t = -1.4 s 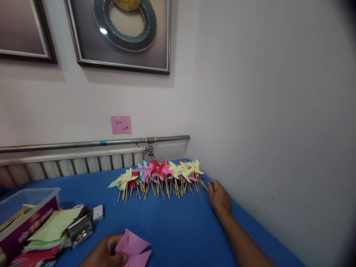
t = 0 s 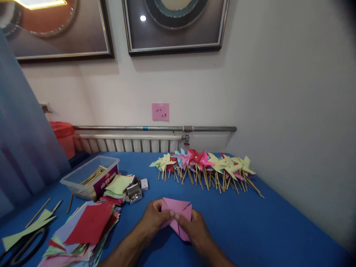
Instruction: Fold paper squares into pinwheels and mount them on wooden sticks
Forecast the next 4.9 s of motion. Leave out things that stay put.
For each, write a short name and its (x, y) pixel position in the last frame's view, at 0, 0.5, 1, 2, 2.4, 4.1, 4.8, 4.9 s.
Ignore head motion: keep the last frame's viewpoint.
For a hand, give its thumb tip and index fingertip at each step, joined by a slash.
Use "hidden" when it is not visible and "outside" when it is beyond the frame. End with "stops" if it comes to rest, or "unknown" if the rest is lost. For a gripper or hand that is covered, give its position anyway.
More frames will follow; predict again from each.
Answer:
left hand: (179, 213)/(177, 212) (177, 211)/(175, 214) (179, 214)/(174, 215) (178, 211)/(173, 212) (181, 216)/(176, 213) (152, 188)/(149, 192) (133, 188)/(134, 193) (132, 188)/(134, 193)

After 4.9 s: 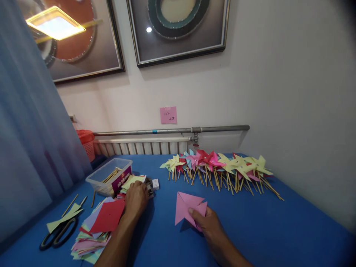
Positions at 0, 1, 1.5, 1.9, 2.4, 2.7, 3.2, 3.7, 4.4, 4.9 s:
left hand: (145, 187)/(146, 191) (179, 206)/(181, 212) (183, 210)/(188, 213) (183, 211)/(186, 215) (182, 210)/(186, 215) (183, 211)/(186, 215) (189, 211)/(178, 215) stops

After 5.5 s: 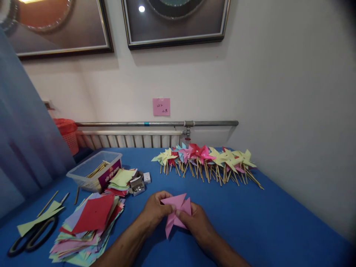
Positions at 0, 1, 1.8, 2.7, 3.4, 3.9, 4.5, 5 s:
pink paper square with diagonal cuts: (177, 211) (176, 213) (177, 200) (178, 200) (180, 201) (183, 202) stops
left hand: (177, 208)/(173, 204) (173, 214)/(173, 208) (176, 201)/(171, 197) (177, 203)/(175, 198) (169, 198)/(172, 202) (174, 202)/(179, 207) (174, 203)/(180, 208) (173, 201)/(177, 207)
right hand: (174, 211)/(173, 212) (175, 211)/(173, 206) (175, 200)/(173, 197) (176, 200)/(174, 199) (177, 200)/(175, 201) unknown

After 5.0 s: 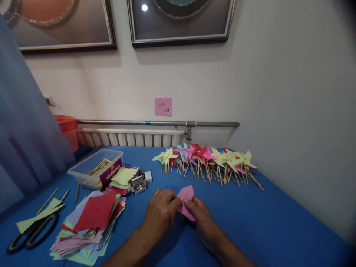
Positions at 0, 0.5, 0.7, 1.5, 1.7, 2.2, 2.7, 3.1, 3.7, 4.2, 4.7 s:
left hand: (176, 200)/(179, 206) (175, 196)/(175, 201) (180, 200)/(176, 204) (182, 202)/(175, 204) (182, 202)/(176, 204) (182, 203)/(174, 206) (181, 202)/(173, 207) (180, 204)/(173, 208) (182, 202)/(174, 208) stops
right hand: (182, 198)/(181, 205) (181, 198)/(178, 196) (180, 200)/(177, 198) (179, 200)/(176, 202) (178, 201)/(176, 203) (179, 201)/(176, 203) (179, 200)/(175, 200) (181, 198)/(177, 199) (180, 199)/(177, 201) stops

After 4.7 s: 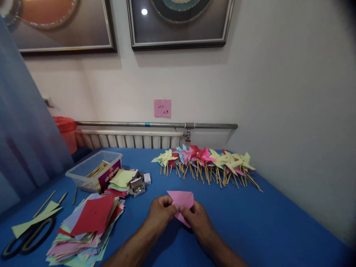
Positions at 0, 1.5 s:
pink paper square with diagonal cuts: (182, 205) (176, 214)
left hand: (182, 205)/(173, 209) (174, 213)/(175, 209)

